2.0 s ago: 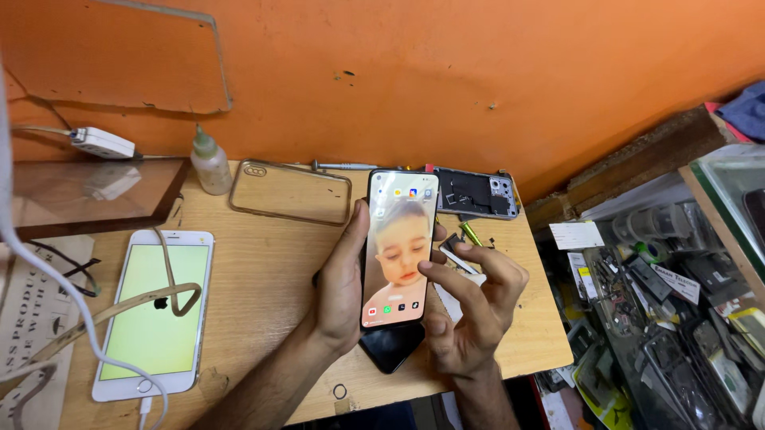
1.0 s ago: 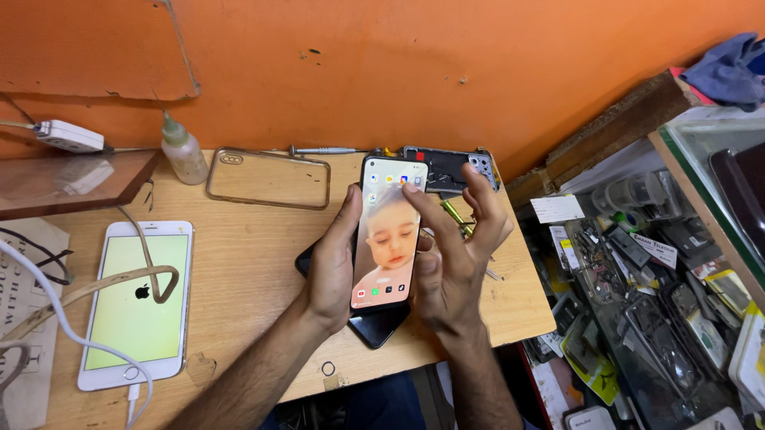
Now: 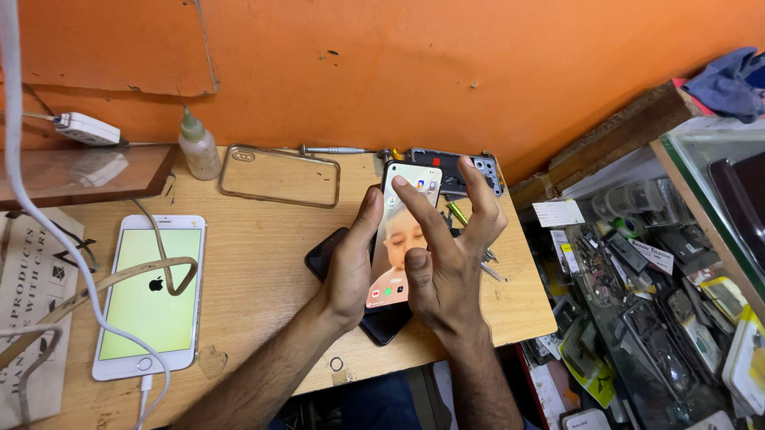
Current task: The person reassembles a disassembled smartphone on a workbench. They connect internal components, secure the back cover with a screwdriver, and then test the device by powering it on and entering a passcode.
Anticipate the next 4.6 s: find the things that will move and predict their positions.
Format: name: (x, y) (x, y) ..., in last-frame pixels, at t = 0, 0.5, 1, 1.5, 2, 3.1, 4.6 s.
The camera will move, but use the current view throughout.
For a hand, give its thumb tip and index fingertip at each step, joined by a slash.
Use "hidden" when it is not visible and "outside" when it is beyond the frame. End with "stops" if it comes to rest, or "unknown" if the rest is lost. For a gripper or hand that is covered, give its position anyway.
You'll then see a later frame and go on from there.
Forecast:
smartphone with baby wallpaper: (398, 235) (401, 240) (404, 240) (407, 239) (408, 239) (411, 239) (374, 217)
left hand: (366, 197)/(404, 184) (369, 201)/(412, 189) (375, 208)/(417, 188) (375, 208)/(423, 195) (372, 204)/(423, 196) (374, 204)/(428, 199) (319, 187)/(387, 175)
right hand: (415, 250)/(403, 185) (448, 242)/(428, 176) (438, 261)/(426, 188) (446, 253)/(441, 184) (461, 250)/(453, 191) (470, 243)/(449, 186) (410, 355)/(401, 281)

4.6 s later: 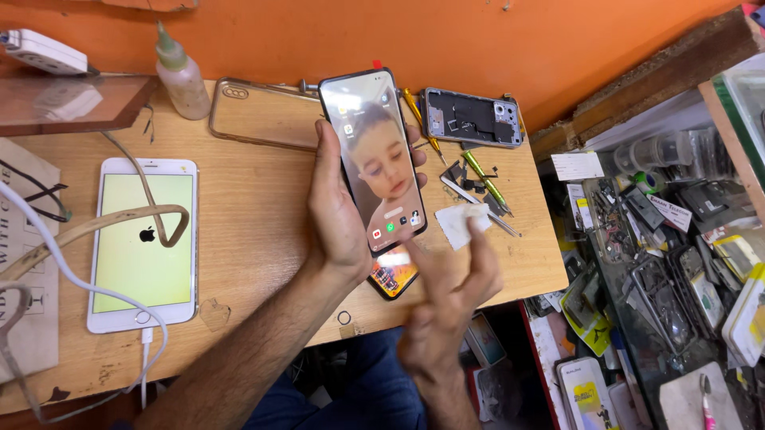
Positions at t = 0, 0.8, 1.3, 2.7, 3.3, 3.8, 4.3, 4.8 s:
smartphone with baby wallpaper: (375, 161) (364, 150) (369, 151) (382, 163) (385, 158) (386, 165) stops
left hand: (313, 125)/(390, 114) (302, 122)/(382, 106) (306, 125)/(389, 112) (321, 137)/(397, 122) (327, 130)/(403, 113) (326, 135)/(405, 121) (332, 142)/(374, 105) (328, 137)/(396, 114)
right hand: (415, 310)/(403, 232) (406, 291)/(400, 222) (401, 285)/(401, 209) (381, 231)/(383, 154) (404, 329)/(391, 246) (428, 257)/(375, 187) (422, 164)/(358, 118) (439, 209)/(372, 145)

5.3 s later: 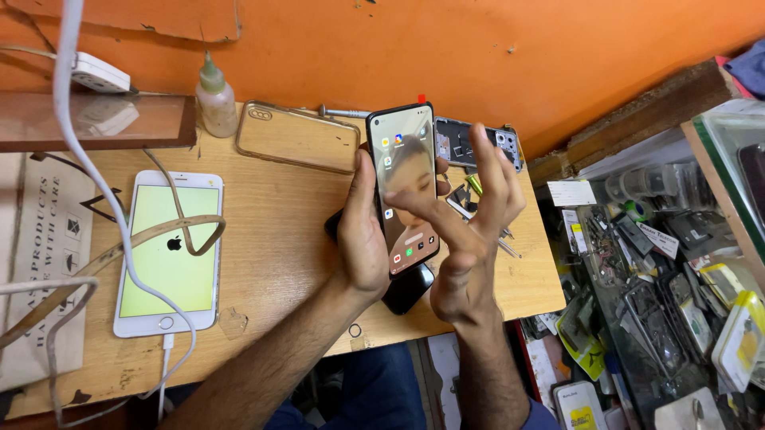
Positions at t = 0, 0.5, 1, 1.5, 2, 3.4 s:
left hand: (354, 159)/(422, 149) (356, 163)/(403, 138) (361, 164)/(419, 152) (359, 161)/(428, 151) (356, 159)/(426, 147) (345, 156)/(417, 139)
right hand: (465, 259)/(397, 197) (457, 186)/(385, 136) (494, 172)/(422, 128) (511, 169)/(441, 130) (500, 257)/(439, 193) (462, 346)/(401, 268)

